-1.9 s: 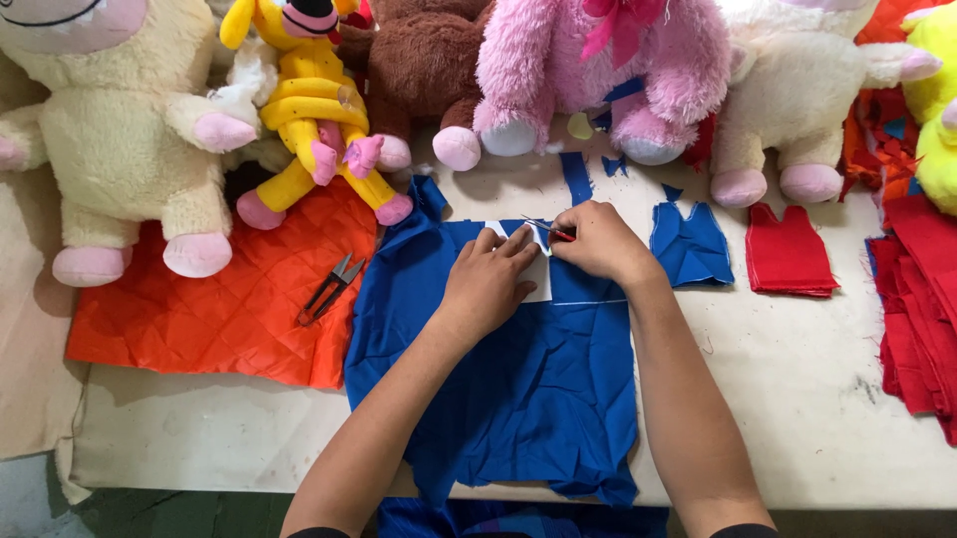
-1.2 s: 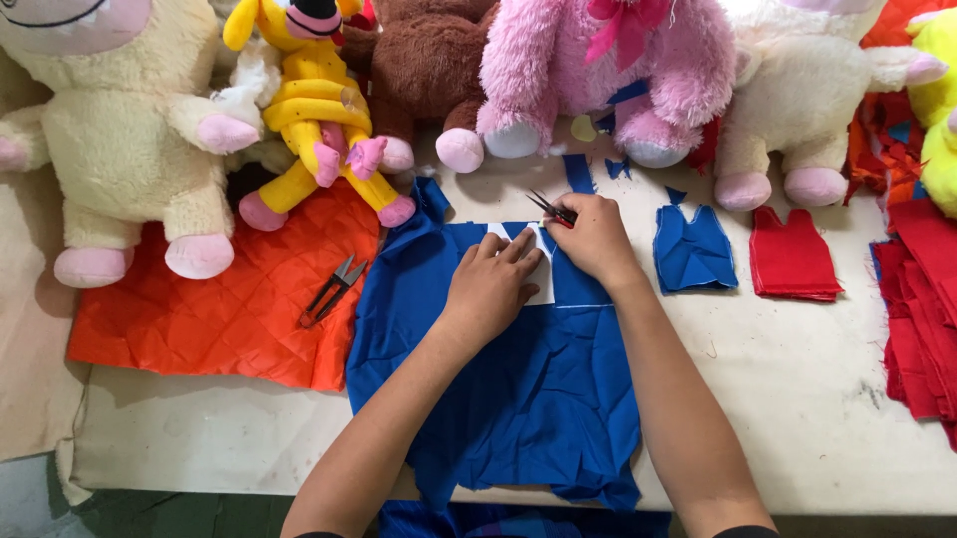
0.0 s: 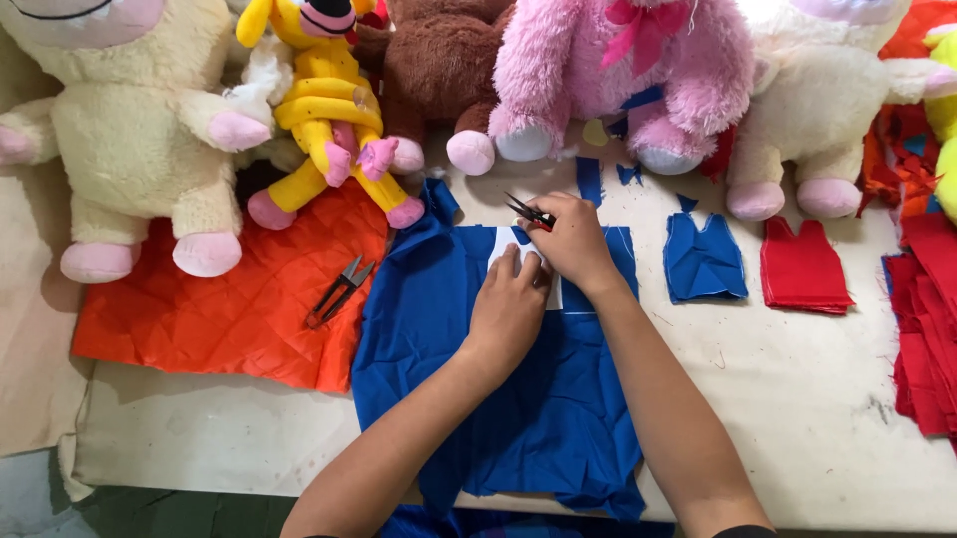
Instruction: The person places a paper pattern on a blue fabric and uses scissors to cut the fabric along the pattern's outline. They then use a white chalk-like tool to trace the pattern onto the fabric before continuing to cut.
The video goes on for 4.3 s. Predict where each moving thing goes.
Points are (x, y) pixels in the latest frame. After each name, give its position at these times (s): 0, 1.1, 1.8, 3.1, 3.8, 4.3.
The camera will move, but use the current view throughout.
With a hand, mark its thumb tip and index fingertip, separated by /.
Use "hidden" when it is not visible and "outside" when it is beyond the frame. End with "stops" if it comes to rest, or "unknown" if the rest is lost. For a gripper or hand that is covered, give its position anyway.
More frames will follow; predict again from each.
black and red thread snips: (532, 214) (535, 215) (528, 217) (530, 229) (542, 216) (551, 209)
right hand: (525, 221)/(521, 210) (532, 223)/(525, 211) (525, 224)/(518, 213) (538, 236)/(533, 239) (544, 223)/(539, 220) (550, 220)/(541, 205)

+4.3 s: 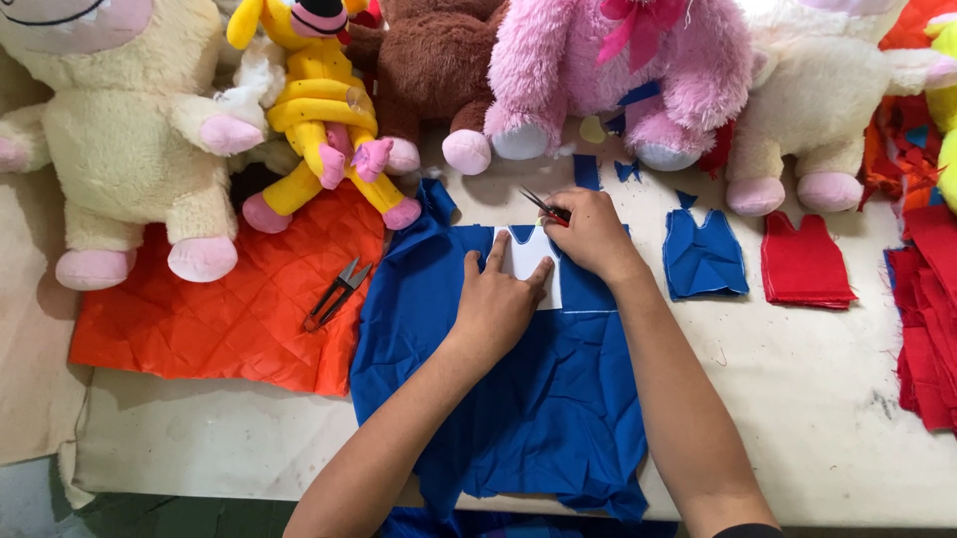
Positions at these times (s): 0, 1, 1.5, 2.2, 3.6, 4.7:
black and red thread snips: (549, 209) (566, 197) (590, 248) (506, 334) (536, 334) (580, 313)
left hand: (537, 295)/(545, 265) (539, 292)/(547, 264) (517, 291)/(537, 270) (491, 303)/(542, 274) stops
right hand: (548, 221)/(539, 205) (552, 208)/(546, 203) (567, 249)/(565, 238) (506, 320)/(499, 322) (538, 322)/(529, 321) (579, 311)/(565, 312)

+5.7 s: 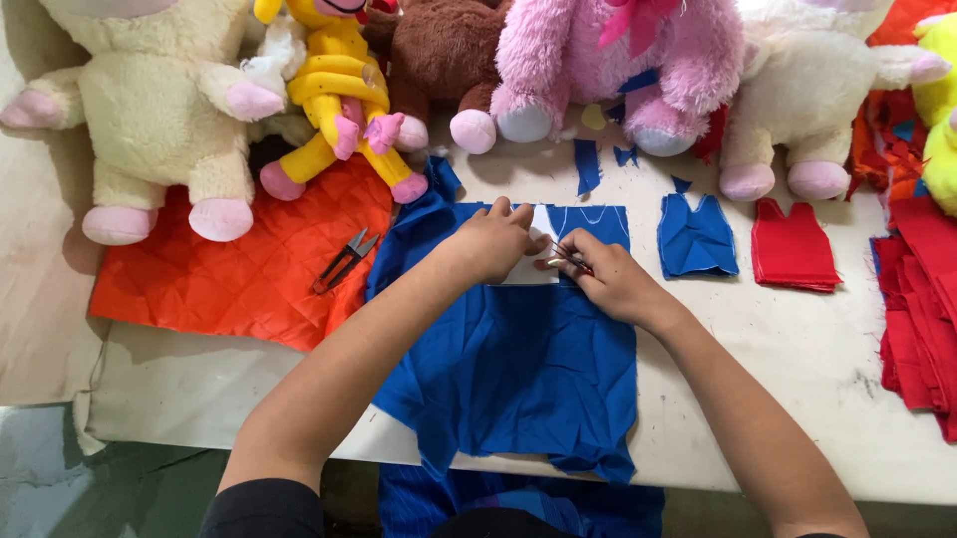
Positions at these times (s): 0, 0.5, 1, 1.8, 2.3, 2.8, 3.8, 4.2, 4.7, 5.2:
white paper vest pattern: (528, 248) (531, 247) (524, 244) (508, 259) (498, 274) (496, 275) (502, 260) (508, 253) (513, 248) (515, 248)
black and red thread snips: (571, 259) (581, 241) (534, 189) (458, 246) (462, 266) (464, 269) (463, 244) (467, 228) (471, 217) (473, 210)
small white chalk: (553, 263) (567, 254) (514, 199) hidden hidden hidden hidden hidden hidden hidden
left hand: (507, 261)/(537, 250) (526, 260)/(532, 252) (520, 263)/(537, 239) (514, 304)/(530, 274) (523, 294)/(541, 277) (526, 291)/(541, 279) (527, 293)/(534, 259) (523, 294)/(529, 263) (528, 293)/(530, 266) (527, 287)/(527, 261)
right hand: (564, 265)/(562, 261) (583, 247)/(572, 245) (509, 202)/(505, 197) (472, 263)/(467, 263) (481, 279)/(475, 277) (481, 277)/(477, 273) (483, 251)/(473, 243) (485, 237)/(479, 223) (486, 231)/(489, 209) (490, 224)/(487, 208)

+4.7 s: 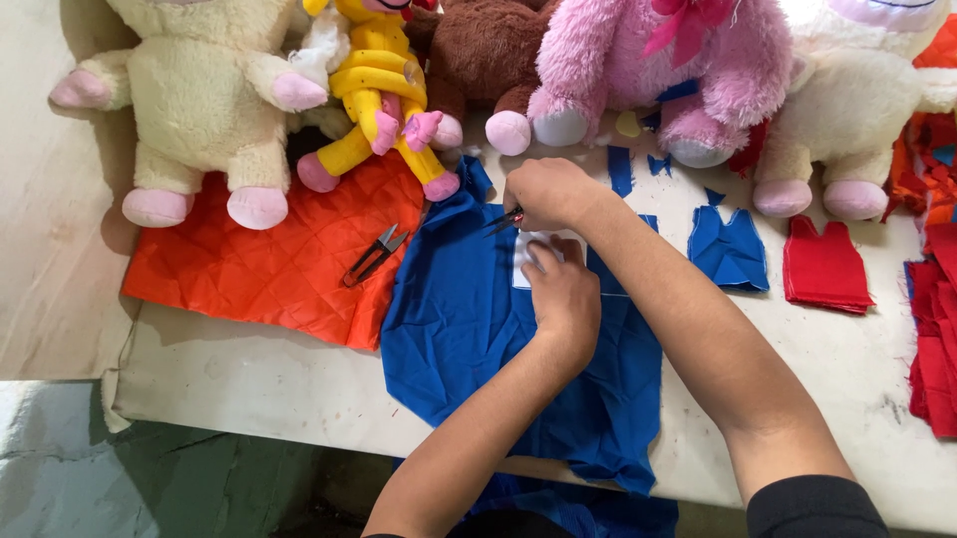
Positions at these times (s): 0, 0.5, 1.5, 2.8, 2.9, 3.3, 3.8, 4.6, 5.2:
white paper vest pattern: (544, 253) (546, 253) (546, 249) (493, 239) (497, 244) (519, 277) (520, 270) (509, 251) (510, 250)
large blue fabric sheet: (522, 336) (522, 336) (522, 336) (529, 332) (532, 334) (547, 348) (557, 345) (551, 338) (544, 338)
black and red thread snips: (505, 220) (508, 213) (515, 194) (611, 275) (618, 278) (643, 296) (769, 249) (673, 249) (618, 246)
small white chalk: hidden hidden hidden hidden hidden hidden (747, 226) (658, 226) hidden
left hand: (557, 299)/(560, 272) (557, 292)/(557, 266) (554, 296)/(558, 258) (505, 267)/(508, 236) (510, 274)/(513, 241) (536, 313)/(542, 278) (530, 297)/(538, 265) (522, 265)/(525, 232) (522, 270)/(528, 234)
right hand: (520, 234)/(524, 212) (525, 227)/(522, 211) (531, 204)/(522, 196) (631, 275)/(627, 258) (636, 277)/(634, 258) (666, 293)/(657, 268) (757, 231)/(756, 234) (669, 227)/(666, 231) (641, 251)/(631, 238)

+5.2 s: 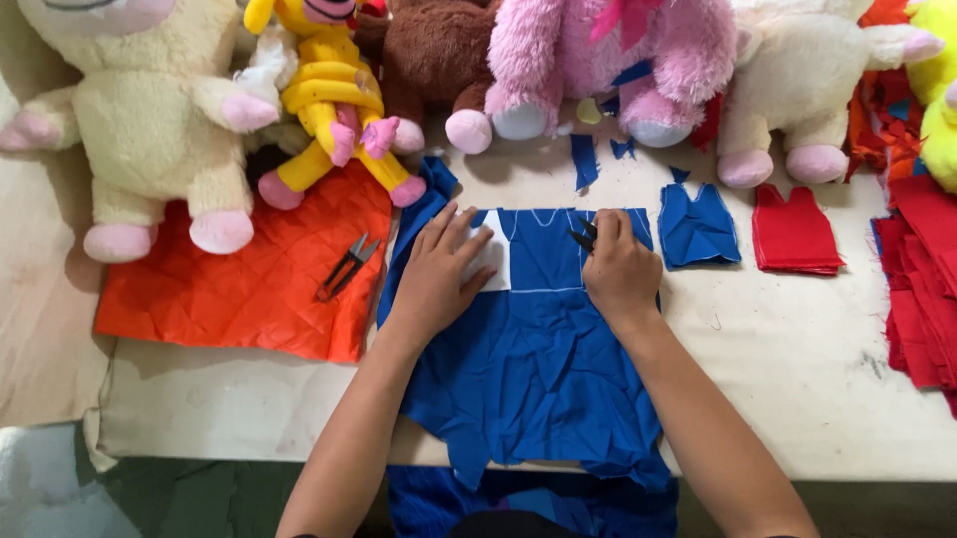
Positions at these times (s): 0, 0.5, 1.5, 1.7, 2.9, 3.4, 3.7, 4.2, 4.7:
white paper vest pattern: (481, 251) (501, 262) (501, 262) (501, 262) (514, 269) (506, 255) stops
large blue fabric sheet: (523, 335) (541, 338) (543, 334) stops
black and red thread snips: (586, 236) (604, 220) (574, 253) (570, 259) (594, 244) (593, 253) (608, 251) stops
small white chalk: hidden hidden (570, 227) (567, 230) (591, 219) (587, 226) (598, 223) (589, 226) (589, 223)
left hand: (492, 270)/(495, 234) (596, 416)/(618, 361) (423, 270)/(390, 235) (433, 285)/(406, 237) (539, 289)/(540, 250) (510, 279)/(518, 239) (497, 285)/(509, 262) (509, 284)/(522, 262) (510, 284)/(522, 264)
right hand: (608, 239)/(597, 227) (625, 228)/(618, 211) (588, 239)/(575, 237) (588, 244)/(572, 243) (603, 228)/(598, 225) stops

